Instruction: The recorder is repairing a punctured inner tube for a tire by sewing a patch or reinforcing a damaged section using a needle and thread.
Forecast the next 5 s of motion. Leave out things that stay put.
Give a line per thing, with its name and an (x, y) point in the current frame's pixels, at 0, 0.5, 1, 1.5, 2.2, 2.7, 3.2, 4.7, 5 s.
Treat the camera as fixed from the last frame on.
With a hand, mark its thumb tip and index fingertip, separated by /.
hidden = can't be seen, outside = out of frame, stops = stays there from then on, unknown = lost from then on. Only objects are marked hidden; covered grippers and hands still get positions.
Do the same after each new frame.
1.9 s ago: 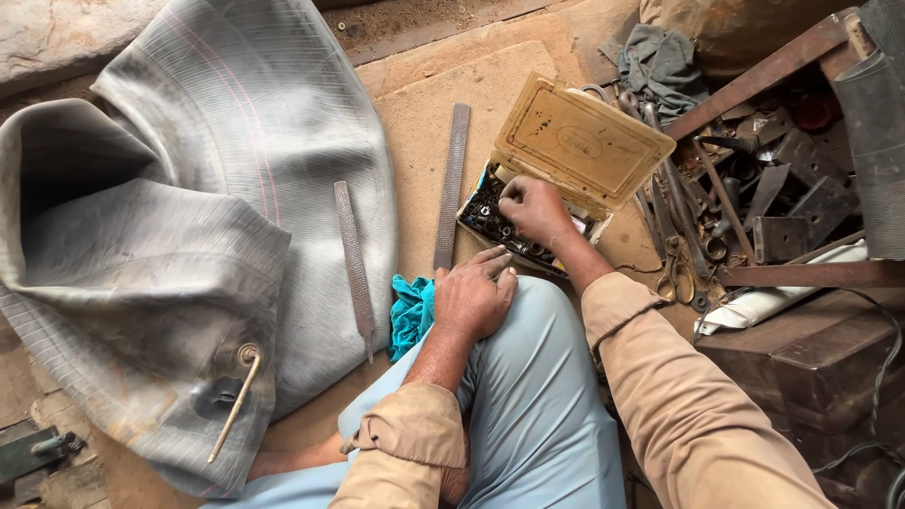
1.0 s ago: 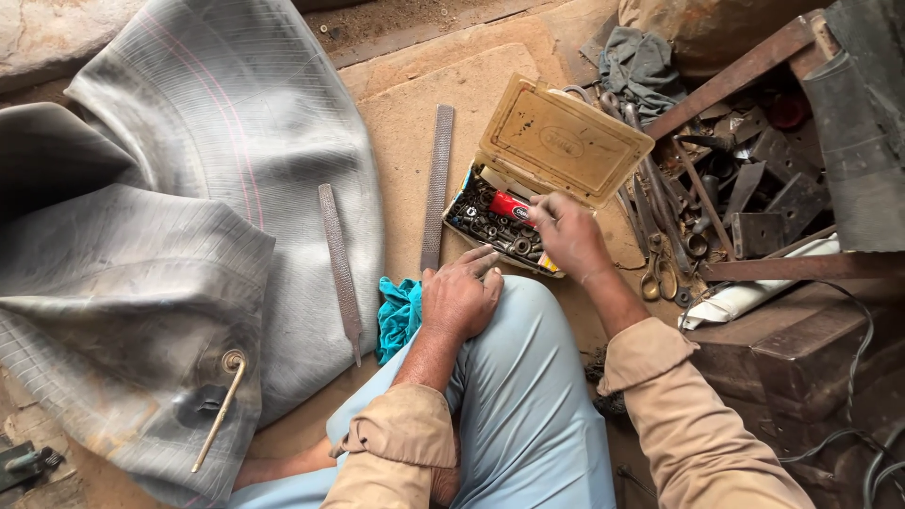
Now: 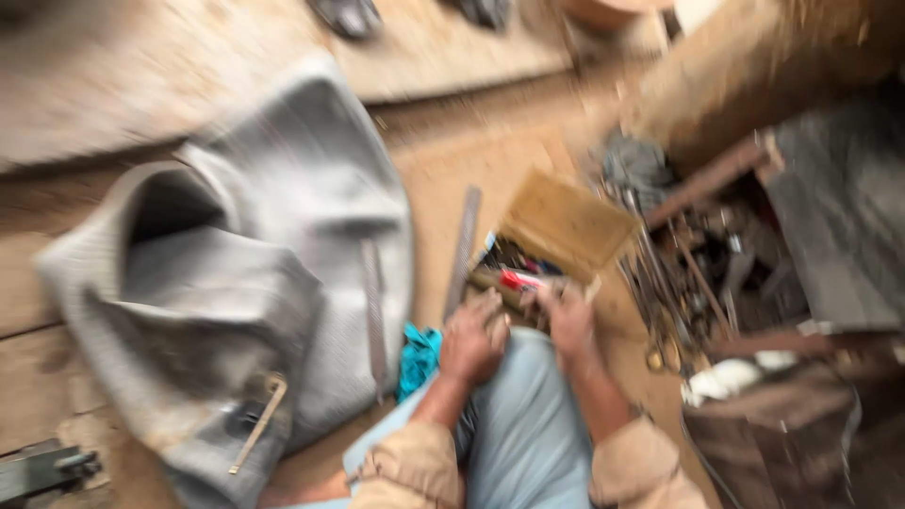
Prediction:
thin sewing thread with needle: hidden hidden (377, 391) (346, 406) (289, 433) (291, 422) (305, 411) hidden hidden
left hand: (506, 322)/(499, 300) (388, 376)/(380, 349) (366, 399)/(371, 387) (296, 424)/(307, 408) (269, 439)/(280, 421) (279, 429)/(288, 418) (252, 427)/(260, 418) (166, 450)/(175, 441) (116, 475)/(130, 465)
right hand: (543, 288)/(536, 295) (426, 340)/(419, 351) (385, 377)/(384, 397) (377, 396)/(381, 407) (297, 443)/(299, 412) (300, 429)/(303, 419) (337, 396)/(337, 391) (485, 314)/(481, 314) (426, 401)/(428, 398)

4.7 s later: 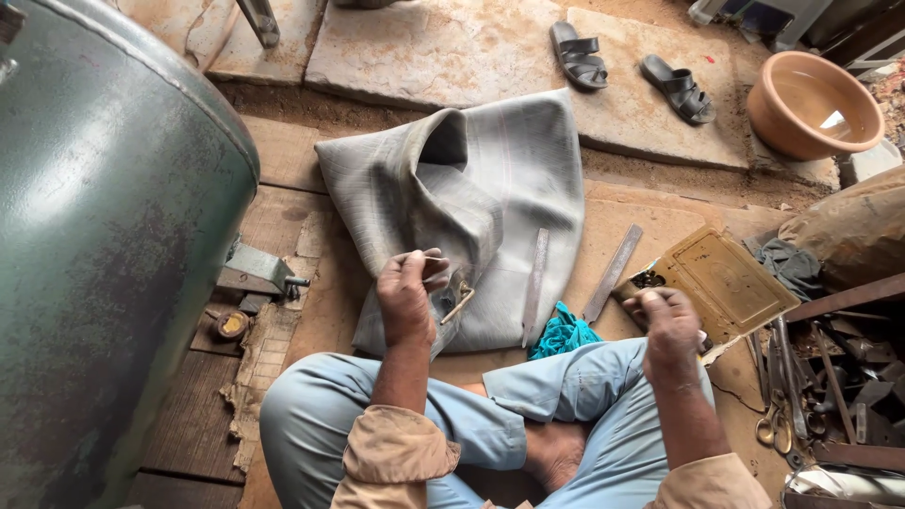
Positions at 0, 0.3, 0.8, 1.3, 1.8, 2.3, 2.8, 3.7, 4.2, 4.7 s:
thin sewing thread with needle: hidden hidden (528, 302) (531, 296) (568, 286) hidden hidden hidden hidden (592, 293)
left hand: (415, 254)/(421, 252) (380, 253)/(389, 252) (514, 291)/(517, 301) (525, 297)/(530, 309) (540, 310)/(539, 321) (522, 311)/(517, 323) (503, 304)/(496, 306) (565, 349)/(562, 354) (558, 367)/(558, 377) (541, 353)/(549, 362)
right hand: (646, 295)/(641, 295) (555, 344)/(553, 346) (549, 310)/(538, 305) (541, 306)/(531, 300) (631, 242)/(621, 246) (758, 165)/(752, 165) (680, 212)/(670, 211) (636, 249)/(625, 249) (655, 202)/(651, 210) (656, 211)/(657, 217)

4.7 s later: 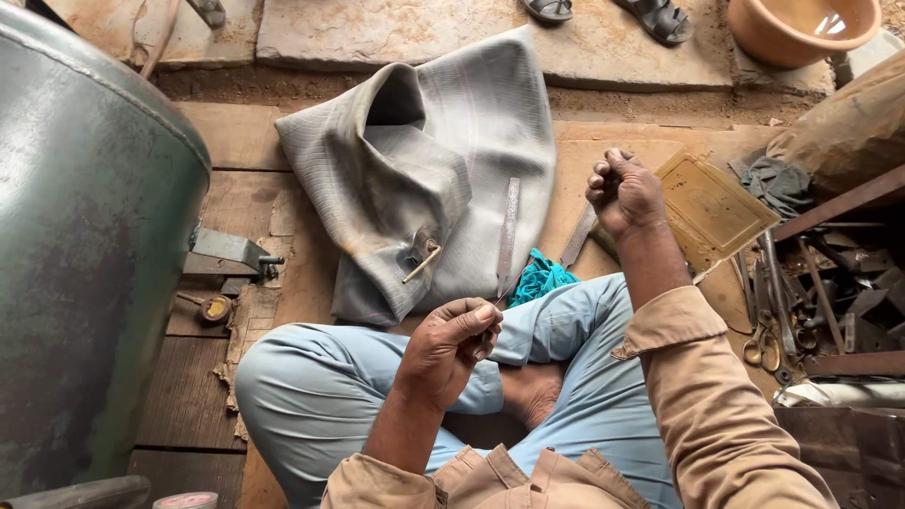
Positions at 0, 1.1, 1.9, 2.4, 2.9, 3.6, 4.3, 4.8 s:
thin sewing thread with needle: (544, 243) (451, 250) (437, 255) (522, 237) (531, 233) (531, 243) stops
left hand: (484, 308)/(494, 316) (355, 240)/(360, 236) (353, 240)/(353, 236) (449, 260)/(446, 253) (465, 280)/(459, 285) (461, 279)/(450, 284) (452, 278)/(441, 274) (436, 278)/(438, 272)
right hand: (613, 149)/(614, 155) (533, 256)/(528, 262) (525, 276)/(517, 282) (666, 166)/(654, 179) (664, 155)/(657, 164) (670, 167)/(662, 177) (662, 176)/(656, 187) (665, 176)/(658, 184)

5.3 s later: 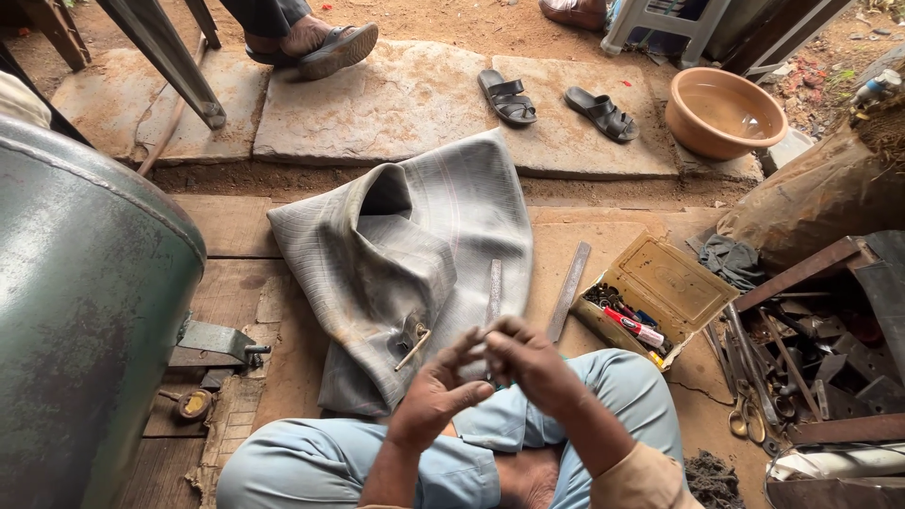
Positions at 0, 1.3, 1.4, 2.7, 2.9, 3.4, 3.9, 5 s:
thin sewing thread with needle: (484, 346) hidden hidden hidden hidden hidden hidden (499, 329)
left hand: (487, 386)/(482, 338) (472, 385)/(476, 393) (473, 386)/(476, 396) (341, 317)/(342, 317) (380, 325)/(379, 323) (465, 354)/(463, 318) (472, 364)/(486, 367) (426, 346)/(435, 346)
right hand: (499, 332)/(492, 338) (589, 291)/(591, 297) (590, 293)/(591, 298) (490, 390)/(481, 392) (545, 340)/(533, 340) (532, 306)/(524, 311) (553, 250)/(550, 259) (575, 295)/(575, 301)

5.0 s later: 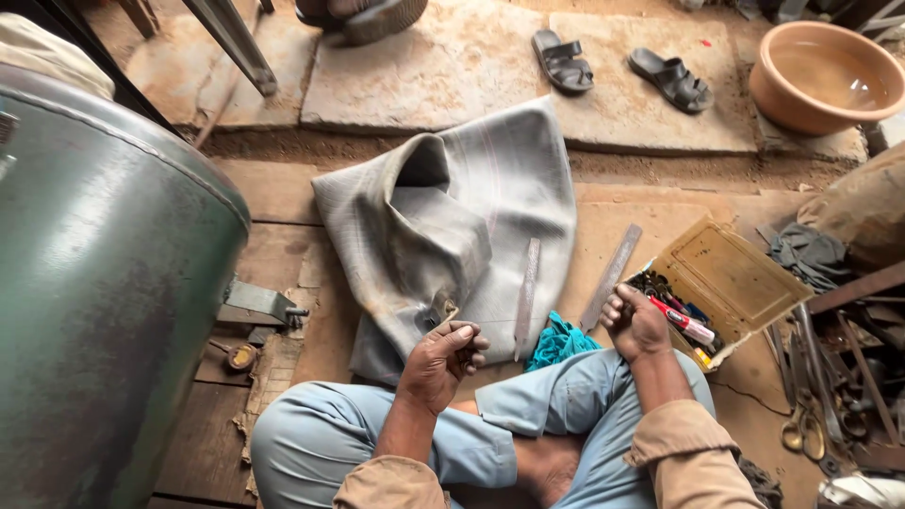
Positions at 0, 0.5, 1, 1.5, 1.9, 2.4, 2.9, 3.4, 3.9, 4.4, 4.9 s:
thin sewing thread with needle: (537, 317) (502, 331) (456, 350) (504, 325) (517, 316) (515, 320) (520, 321) (504, 314) (506, 316) stops
left hand: (463, 328)/(472, 329) (377, 291)/(382, 288) (383, 280)/(391, 276) (399, 304)/(398, 304) (412, 312)/(411, 313) (415, 320)/(416, 316) (419, 323)/(416, 321) (396, 309)/(395, 305) (401, 317)/(399, 312) stops
right hand: (621, 286)/(620, 293) (537, 362)/(526, 359) (519, 403)/(507, 403) (618, 341)/(600, 337) (647, 312)/(632, 304) (659, 304)/(645, 296) (660, 298)/(648, 290) (648, 302)/(636, 294) stops

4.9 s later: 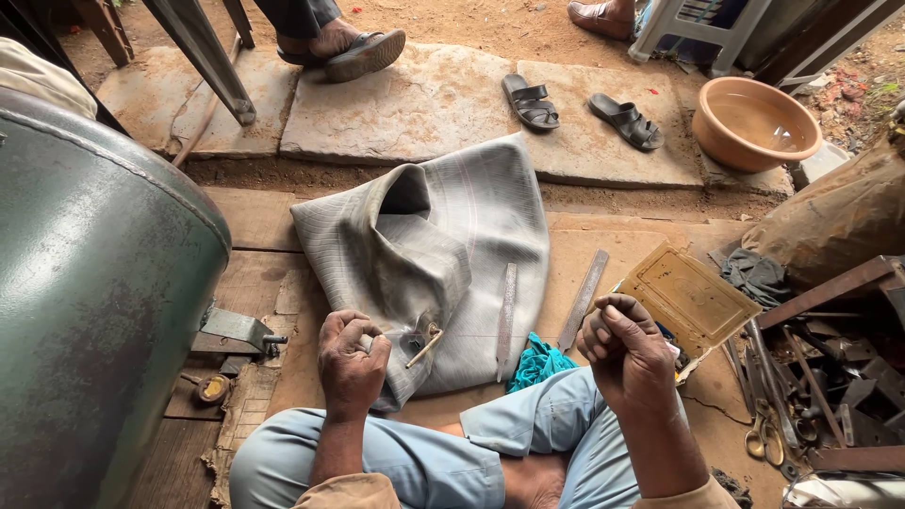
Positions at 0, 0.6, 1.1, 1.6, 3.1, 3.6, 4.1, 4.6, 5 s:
thin sewing thread with needle: (484, 336) (484, 337) (477, 331) (490, 331) (507, 329) (540, 334) (545, 338) (553, 338) (546, 345)
left hand: (380, 339)/(377, 336) (385, 341)/(384, 340) (372, 326)/(371, 323) (387, 337)/(388, 336) (497, 343)/(497, 342) (470, 374)/(471, 371) (467, 376)/(470, 374) (474, 382)/(473, 379) (474, 385)/(473, 383)
right hand: (615, 311)/(604, 305) (613, 313)/(600, 306) (607, 317)/(595, 311) (620, 296)/(612, 288) (545, 298)/(534, 292) (654, 269)/(639, 264) (679, 267)/(661, 270) (692, 266)/(675, 271) (673, 270)/(661, 278)

